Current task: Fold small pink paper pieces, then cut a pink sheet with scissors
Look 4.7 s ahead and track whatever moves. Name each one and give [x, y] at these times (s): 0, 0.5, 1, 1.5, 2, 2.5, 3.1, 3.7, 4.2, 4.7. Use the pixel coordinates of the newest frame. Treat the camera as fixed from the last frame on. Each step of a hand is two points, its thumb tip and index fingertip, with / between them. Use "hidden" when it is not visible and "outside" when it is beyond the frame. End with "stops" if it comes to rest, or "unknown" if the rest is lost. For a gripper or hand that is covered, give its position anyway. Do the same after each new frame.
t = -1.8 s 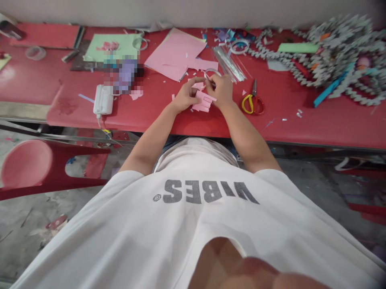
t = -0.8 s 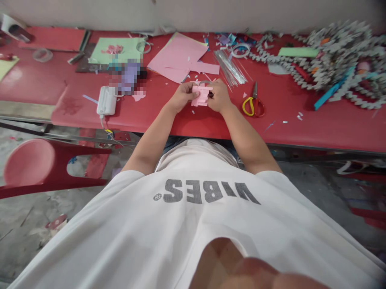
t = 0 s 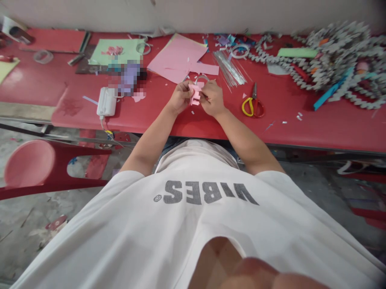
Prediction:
small slitted pink paper piece: [195, 93] [190, 89] [198, 97] [198, 100] [197, 99] [197, 102] [197, 101] [193, 97] [198, 99] [201, 102]
left hand: [193, 85]/[191, 91] [187, 84]/[195, 81] [197, 93]/[201, 85] [198, 98]/[203, 85] [198, 93]/[205, 85] [200, 95]/[208, 82] [199, 95]/[206, 80] [194, 87]/[201, 74] [199, 92]/[204, 73] [206, 98]/[202, 72]
right hand: [196, 90]/[196, 99] [199, 87]/[206, 94] [200, 90]/[201, 89] [201, 90]/[204, 92] [207, 86]/[207, 91] [208, 87]/[209, 91] [207, 85]/[208, 86] [200, 90]/[203, 91] [211, 82]/[206, 79] [204, 88]/[200, 77]

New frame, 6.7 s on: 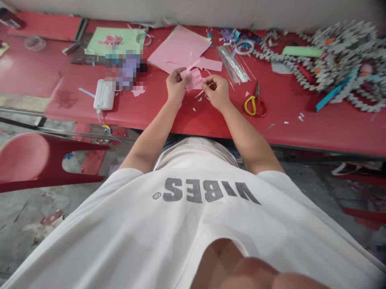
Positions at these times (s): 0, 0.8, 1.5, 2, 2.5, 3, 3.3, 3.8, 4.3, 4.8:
left hand: [193, 74]/[188, 69] [185, 62]/[190, 74] [189, 62]/[194, 75] [192, 64]/[193, 74] [202, 76]/[197, 73] [200, 66]/[195, 71] [197, 74]/[189, 67] [196, 79]/[190, 68] stops
right hand: [203, 84]/[202, 85] [200, 89]/[198, 88] [204, 85]/[200, 85] [204, 85]/[200, 86] [204, 84]/[200, 86] [198, 86]/[198, 89] stops

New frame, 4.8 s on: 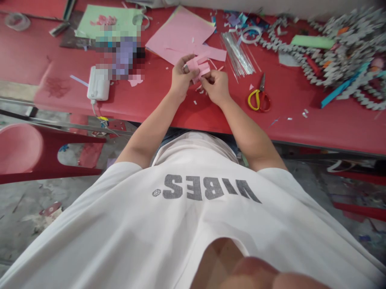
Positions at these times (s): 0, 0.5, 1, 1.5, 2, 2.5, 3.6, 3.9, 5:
small slitted pink paper piece: [198, 67] [196, 66] [197, 65] [198, 65] [199, 65] [206, 65] [207, 67] [206, 66] [179, 56]
left hand: [200, 70]/[194, 57] [197, 60]/[193, 52] [196, 65]/[190, 53] [198, 66]/[192, 54] [198, 68]/[193, 52] [200, 65]/[197, 62] [201, 66]/[197, 71] [200, 68]/[197, 71] [178, 59]/[176, 63]
right hand: [199, 75]/[200, 82] [199, 68]/[201, 80] [197, 74]/[201, 79] [196, 72]/[203, 82] [194, 70]/[204, 80] [205, 66]/[210, 77] [207, 74]/[207, 80] [205, 71]/[206, 76] [213, 78]/[213, 79]

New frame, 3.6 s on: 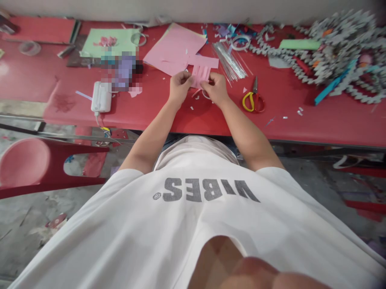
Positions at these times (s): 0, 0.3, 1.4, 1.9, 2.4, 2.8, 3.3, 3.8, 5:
small slitted pink paper piece: [200, 75] [200, 74] [174, 67] [136, 61] [155, 61] [163, 62] [167, 64] [179, 69] [195, 89]
left hand: [196, 74]/[192, 79] [194, 76]/[192, 79] [174, 70]/[171, 74] [141, 66]/[139, 63] [155, 68]/[156, 67] [164, 67]/[164, 72] [168, 69]/[165, 74] [180, 69]/[176, 76] [195, 86]/[191, 81]
right hand: [201, 81]/[202, 86] [199, 79]/[201, 83] [207, 85]/[207, 85] [205, 80]/[205, 76] [185, 73]/[186, 66] [192, 62]/[195, 64] [196, 65]/[197, 62] [202, 88]/[208, 87] [201, 81]/[201, 85]

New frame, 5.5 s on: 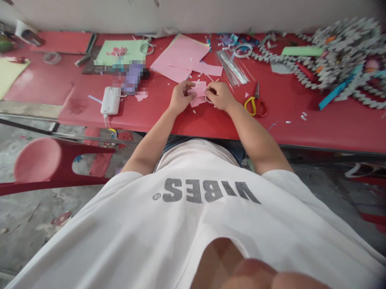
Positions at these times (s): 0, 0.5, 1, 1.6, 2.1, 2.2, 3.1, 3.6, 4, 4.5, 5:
left hand: [195, 96]/[194, 86] [196, 93]/[192, 85] [195, 91]/[192, 79] [194, 89]/[192, 83] [196, 90]/[193, 86] [196, 90]/[193, 85] [196, 93]/[194, 83] [198, 96]/[198, 84] [196, 98]/[196, 82] [198, 96]/[196, 86] [196, 85]/[193, 81]
right hand: [203, 91]/[204, 96] [201, 90]/[203, 96] [202, 92]/[201, 94] [200, 92]/[203, 94] [199, 91]/[202, 93] [199, 91]/[202, 93] [199, 92]/[201, 86] [200, 92]/[203, 86] [200, 92]/[202, 86] [197, 95]/[199, 86] [193, 89]/[198, 84]

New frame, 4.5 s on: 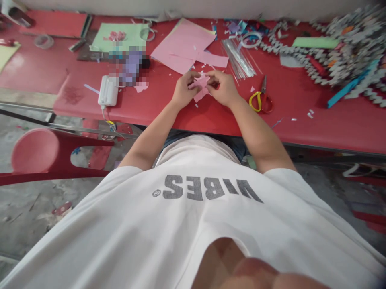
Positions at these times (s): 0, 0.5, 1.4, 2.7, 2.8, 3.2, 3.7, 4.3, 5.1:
small slitted pink paper piece: [201, 85] [198, 80] [199, 81] [198, 83] [200, 84] [202, 79] [200, 75] [200, 77] [200, 80]
left hand: [201, 89]/[199, 78] [199, 77]/[196, 72] [203, 77]/[198, 72] [202, 82]/[197, 78] [202, 85]/[198, 77] [204, 83]/[198, 80] [200, 83]/[194, 79] [200, 82]/[194, 81] [204, 77]/[193, 83]
right hand: [200, 87]/[203, 77] [196, 81]/[202, 75] [197, 82]/[206, 71] [199, 79]/[206, 85] [199, 79]/[207, 85] [206, 70]/[214, 79] [207, 71]/[213, 80] [203, 75]/[211, 84] [200, 78]/[208, 87]

